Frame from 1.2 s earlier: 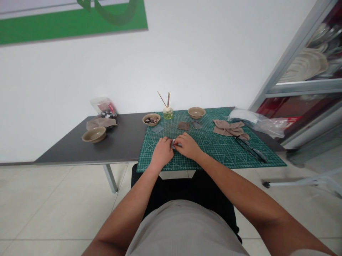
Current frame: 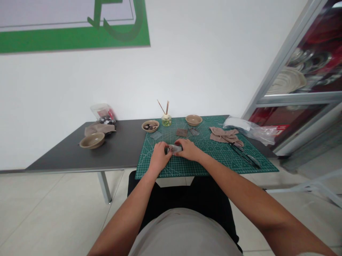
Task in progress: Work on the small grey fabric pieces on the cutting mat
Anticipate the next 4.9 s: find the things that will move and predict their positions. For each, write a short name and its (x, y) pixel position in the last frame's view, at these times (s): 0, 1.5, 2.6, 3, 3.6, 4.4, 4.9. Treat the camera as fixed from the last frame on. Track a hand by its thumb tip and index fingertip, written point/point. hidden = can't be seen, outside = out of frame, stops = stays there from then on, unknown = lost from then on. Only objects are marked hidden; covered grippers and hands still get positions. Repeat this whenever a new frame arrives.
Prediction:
grey square sheet: (175, 149) (173, 132) (170, 134) stops
grey square sheet: (156, 135) (156, 135) (154, 135) (178, 142) (178, 143) (172, 142) (172, 142)
small dark stone: (166, 150) (169, 152) (162, 148) (165, 148) (172, 146) stops
right hand: (175, 154)/(175, 145) (178, 134)/(175, 128) (155, 132)/(157, 133) (178, 143)/(178, 142) (178, 144)/(176, 143) (177, 148)/(169, 142) (177, 148)/(169, 141)

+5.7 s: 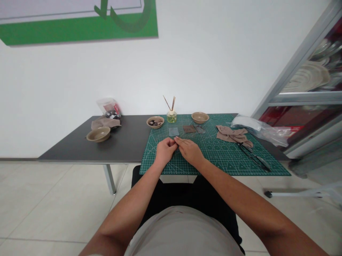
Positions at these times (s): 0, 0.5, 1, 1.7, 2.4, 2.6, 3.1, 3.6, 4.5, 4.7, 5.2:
left hand: (177, 144)/(176, 147) (176, 144)/(176, 146) (176, 144)/(176, 146) (178, 142)/(176, 144) (177, 143)/(176, 139) (178, 143)/(176, 139) (177, 142)/(176, 142) stops
right hand: (180, 146)/(172, 139) (181, 146)/(172, 139) (181, 145)/(173, 139) (181, 145)/(175, 138) (184, 142)/(179, 135) (183, 143)/(178, 136) (182, 145)/(174, 138) stops

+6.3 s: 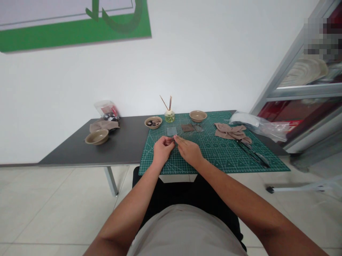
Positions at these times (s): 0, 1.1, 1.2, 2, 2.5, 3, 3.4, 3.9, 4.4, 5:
grey square sheet: (174, 138) (178, 140) (179, 142) stops

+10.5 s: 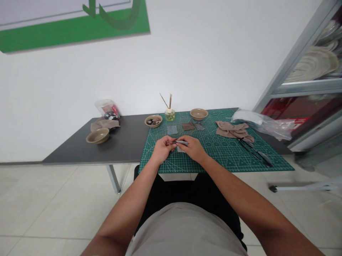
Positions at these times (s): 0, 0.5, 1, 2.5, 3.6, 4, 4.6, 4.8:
right hand: (177, 144)/(176, 142) (178, 143)/(177, 142) (182, 138)/(181, 137) (178, 141)/(177, 141) (179, 141)/(177, 141) (178, 142)/(178, 142) (180, 141)/(178, 139) (180, 139)/(180, 137)

